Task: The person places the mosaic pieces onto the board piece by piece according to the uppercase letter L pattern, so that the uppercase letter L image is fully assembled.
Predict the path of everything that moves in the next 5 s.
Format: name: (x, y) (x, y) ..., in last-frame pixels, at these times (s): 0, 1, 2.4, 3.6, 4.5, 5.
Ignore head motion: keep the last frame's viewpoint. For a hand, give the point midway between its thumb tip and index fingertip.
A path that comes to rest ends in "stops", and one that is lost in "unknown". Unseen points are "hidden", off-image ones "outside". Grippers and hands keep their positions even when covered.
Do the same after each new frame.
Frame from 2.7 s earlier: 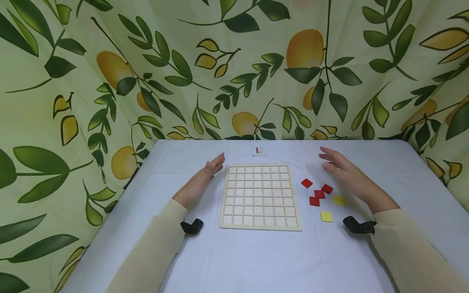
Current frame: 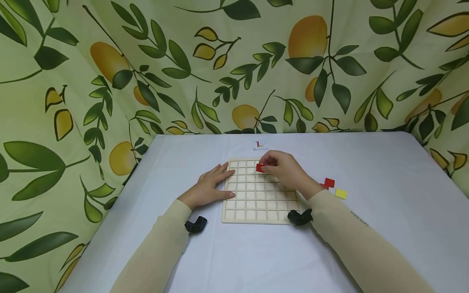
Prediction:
red square tile: (260, 168) (251, 171) stops
right hand: (264, 166) (254, 170) (306, 147) (331, 175) (331, 181) (327, 177)

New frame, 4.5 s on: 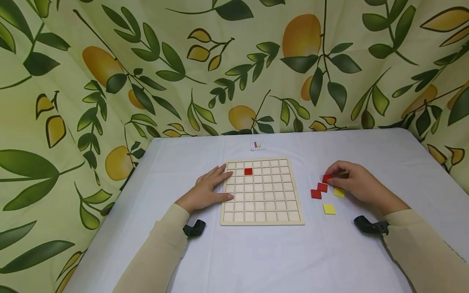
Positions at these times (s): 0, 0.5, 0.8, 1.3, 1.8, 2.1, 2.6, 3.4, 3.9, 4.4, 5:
red square tile: (328, 179) (322, 175) (313, 176) (289, 182) (263, 179) (254, 179) (249, 179) stops
right hand: (329, 179) (325, 176) (318, 177) (292, 182) (266, 178) (257, 178) (253, 178) (248, 174) (260, 159) (284, 153) (324, 153)

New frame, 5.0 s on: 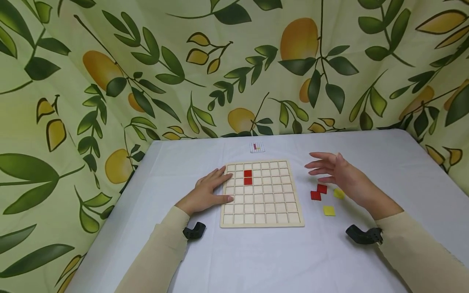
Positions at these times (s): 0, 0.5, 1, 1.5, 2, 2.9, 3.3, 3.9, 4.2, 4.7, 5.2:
red square tile: (322, 189) (322, 189) (321, 186) (321, 184) (321, 182) (299, 183) (279, 187) (253, 185) (249, 188) stops
right hand: (322, 154) (328, 167) (325, 189) (325, 186) (324, 184) (303, 184) (281, 188) (257, 185) (252, 188) stops

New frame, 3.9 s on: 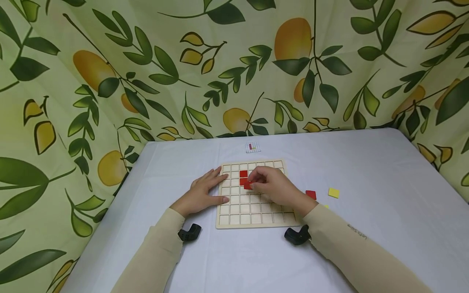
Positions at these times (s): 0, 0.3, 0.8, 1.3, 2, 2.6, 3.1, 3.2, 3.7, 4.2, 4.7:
red square tile: (311, 195) (311, 195) (311, 195) (311, 195) (311, 195) (311, 195) (312, 191) (313, 189) (308, 184) (276, 195) (249, 199)
right hand: (252, 185) (247, 189) (248, 190) (245, 188) (288, 166) (314, 174) (313, 194) (314, 191) (310, 185) (279, 196) (252, 199)

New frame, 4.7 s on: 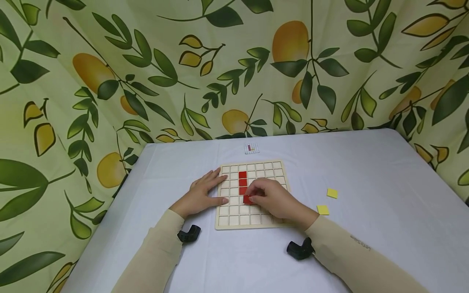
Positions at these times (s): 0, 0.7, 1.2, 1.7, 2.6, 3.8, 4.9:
yellow square tile: (332, 193) (332, 193) (332, 193) (332, 193) (332, 193) (318, 186) (263, 197)
right hand: (251, 200) (245, 203) (254, 186) (295, 171) (330, 182) (318, 187) (266, 197)

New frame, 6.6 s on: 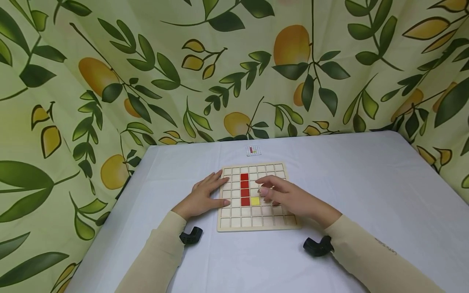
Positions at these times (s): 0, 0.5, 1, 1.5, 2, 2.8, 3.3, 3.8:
yellow square tile: (325, 212) (325, 212) (325, 212) (325, 212) (323, 210) (304, 204) (277, 203) (265, 200)
right hand: (261, 189) (286, 181) (318, 179) (318, 197) (324, 214) (305, 204) (278, 205) (268, 200)

